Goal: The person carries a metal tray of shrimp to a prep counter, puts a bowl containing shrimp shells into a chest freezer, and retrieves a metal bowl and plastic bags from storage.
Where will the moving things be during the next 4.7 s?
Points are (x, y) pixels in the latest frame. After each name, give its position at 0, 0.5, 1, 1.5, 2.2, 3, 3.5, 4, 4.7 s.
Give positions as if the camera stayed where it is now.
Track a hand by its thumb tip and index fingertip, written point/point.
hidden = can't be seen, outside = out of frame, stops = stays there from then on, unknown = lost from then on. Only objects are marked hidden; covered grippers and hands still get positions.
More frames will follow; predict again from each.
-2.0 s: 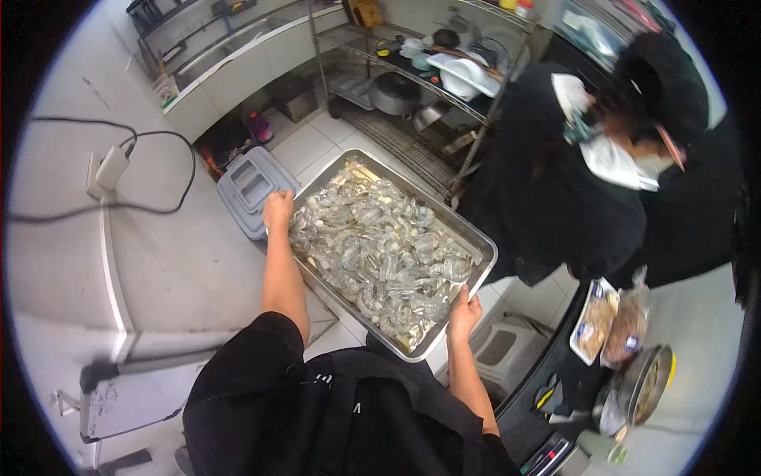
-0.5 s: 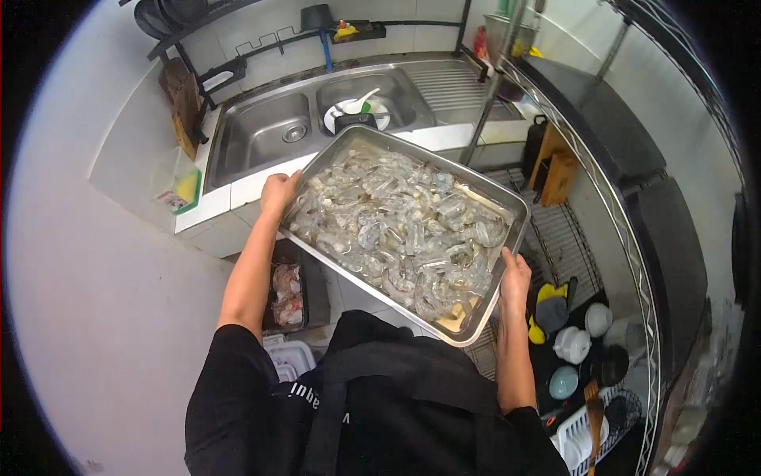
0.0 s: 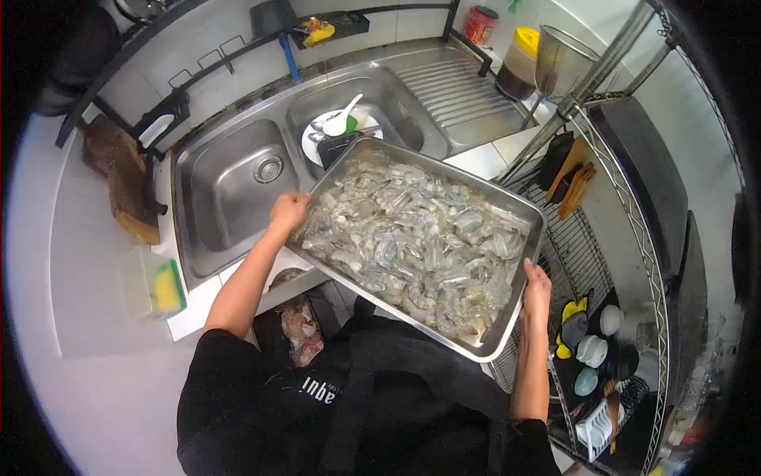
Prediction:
rectangular metal tray of peeled shrimp: (416, 245) (348, 183) (315, 163) (305, 160) (313, 159) (320, 157) (314, 160) (315, 160) (302, 181)
left hand: (309, 196)/(302, 205) (309, 129)/(313, 114) (300, 106)/(304, 106) (280, 118)/(284, 116) (300, 114)/(303, 111) (317, 122)/(320, 113) (313, 127)/(314, 117) (315, 130)/(317, 118) (301, 151)/(303, 137)
right hand: (528, 260)/(520, 265) (452, 180)/(444, 192) (399, 157)/(399, 167) (375, 159)/(377, 162) (379, 156)/(382, 161) (379, 149)/(382, 152) (374, 153)/(375, 155) (370, 153)/(373, 156) (347, 174)/(352, 177)

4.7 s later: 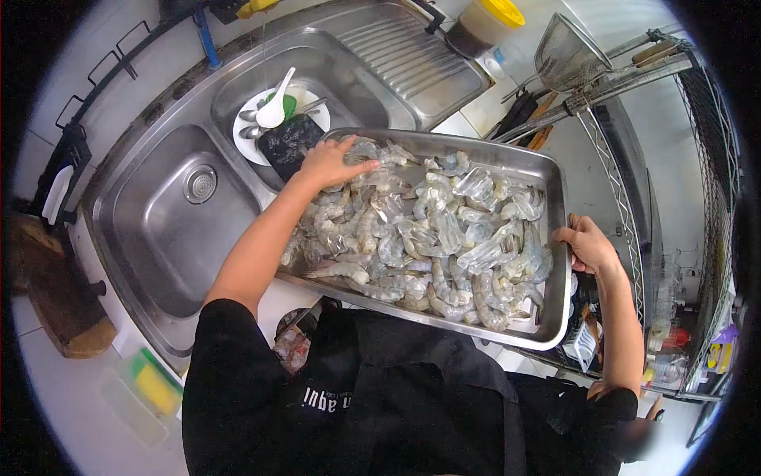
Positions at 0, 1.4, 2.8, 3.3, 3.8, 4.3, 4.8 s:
rectangular metal tray of peeled shrimp: (422, 236) (597, 235) (514, 291) (541, 266) (553, 286) (552, 300) (548, 286)
left hand: (375, 169)/(351, 137) (559, 253)/(545, 261) (383, 344)/(360, 345) (435, 324)/(413, 324) (466, 337)/(465, 334) (501, 364)/(490, 347) (484, 323)/(489, 300)
right hand: (557, 234)/(561, 237) (621, 228)/(616, 232) (429, 333)/(410, 315) (471, 355)/(458, 353) (551, 289)/(543, 283) (551, 278)/(544, 272) (548, 299)/(538, 292)

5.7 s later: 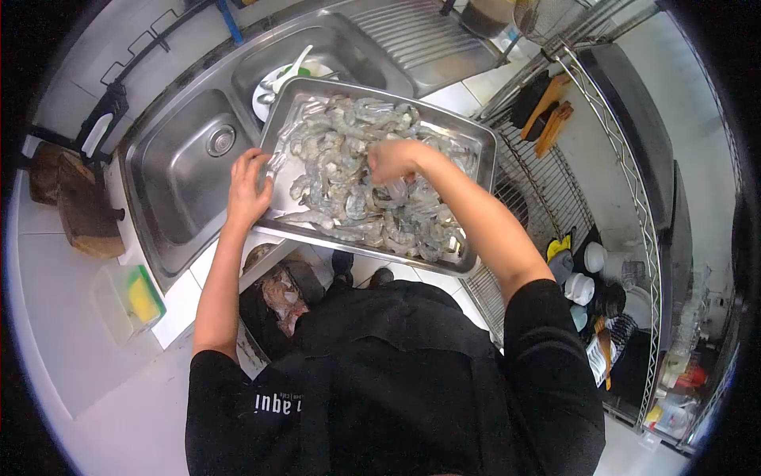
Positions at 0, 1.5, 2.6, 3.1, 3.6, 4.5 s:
rectangular metal tray of peeled shrimp: (373, 175) (369, 183) (348, 169) (309, 163) (316, 150) (420, 149)
left hand: (268, 179)/(267, 158) (262, 187)/(273, 168) (242, 180)/(252, 160) (220, 174)/(227, 156) (226, 163)/(234, 146) (301, 145)/(318, 123)
right hand: (380, 185)/(381, 171) (404, 165)/(398, 152) (349, 145)/(349, 139) (331, 138)/(334, 130) (337, 99)/(337, 98) (412, 127)/(410, 126)

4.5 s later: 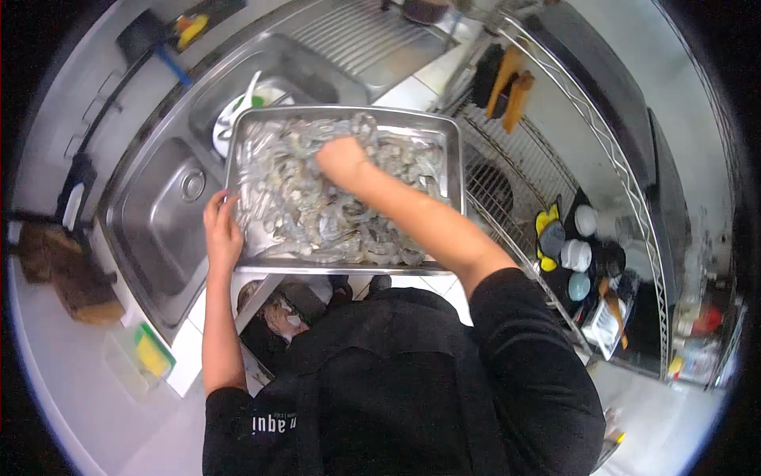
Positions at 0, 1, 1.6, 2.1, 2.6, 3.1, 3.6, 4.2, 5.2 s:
rectangular metal tray of peeled shrimp: (345, 190) (605, 384) outside outside outside outside outside outside outside
left hand: (228, 222)/(235, 198) (581, 378)/(579, 368) outside outside outside outside outside outside outside
right hand: (333, 167)/(332, 166) (628, 387)/(621, 390) outside outside outside outside outside outside outside

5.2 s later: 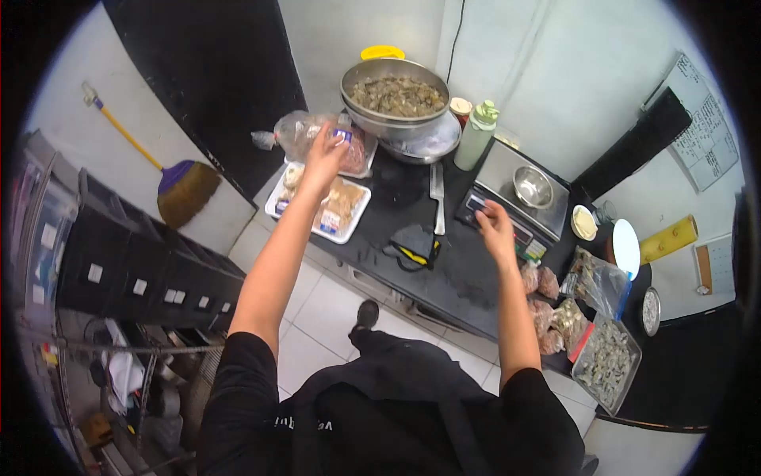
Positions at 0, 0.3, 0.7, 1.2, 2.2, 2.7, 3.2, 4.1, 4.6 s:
round metal bowl of shrimp shells: (395, 95) (371, 23) (347, 22) outside (228, 8) (174, 39) (176, 38) (157, 40) (163, 33)
black door: (220, 83) (220, 83) (220, 83) (220, 83) (220, 83) (220, 83) (171, 26) (166, 10) (167, 5)
left hand: (345, 144)/(325, 127) (342, 23)/(329, 28) (322, 24)/(326, 23) outside (213, 15)/(216, 10) (155, 32)/(150, 32) (156, 25)/(156, 28) (159, 16)/(158, 17) (166, 9)/(167, 9)
right hand: (478, 215)/(485, 203) (394, 44)/(404, 51) (365, 26)/(367, 29) outside (236, 14)/(238, 16) (175, 40)/(177, 41) (178, 38)/(180, 39) (161, 38)/(161, 39) (169, 31)/(168, 31)

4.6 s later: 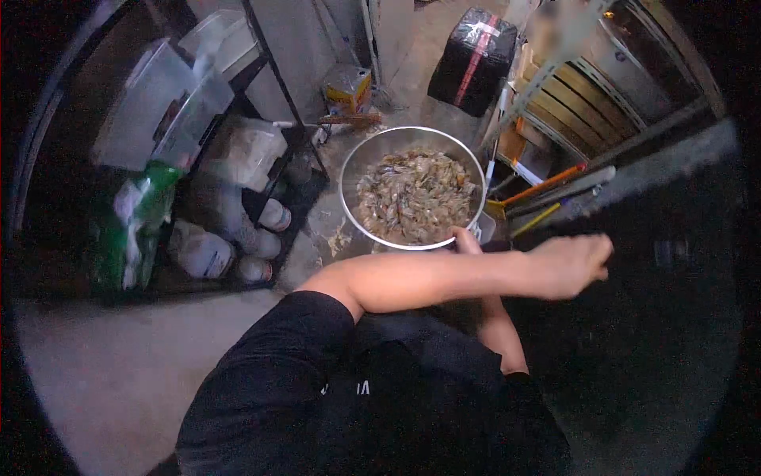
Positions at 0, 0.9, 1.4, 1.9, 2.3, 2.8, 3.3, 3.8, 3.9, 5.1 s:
round metal bowl of shrimp shells: (413, 188) (462, 17) outside outside outside outside outside stops
left hand: (602, 277)/(597, 257) outside outside outside outside outside outside outside outside outside
right hand: (445, 243)/(442, 244) (475, 34)/(474, 35) outside outside outside outside outside outside stops

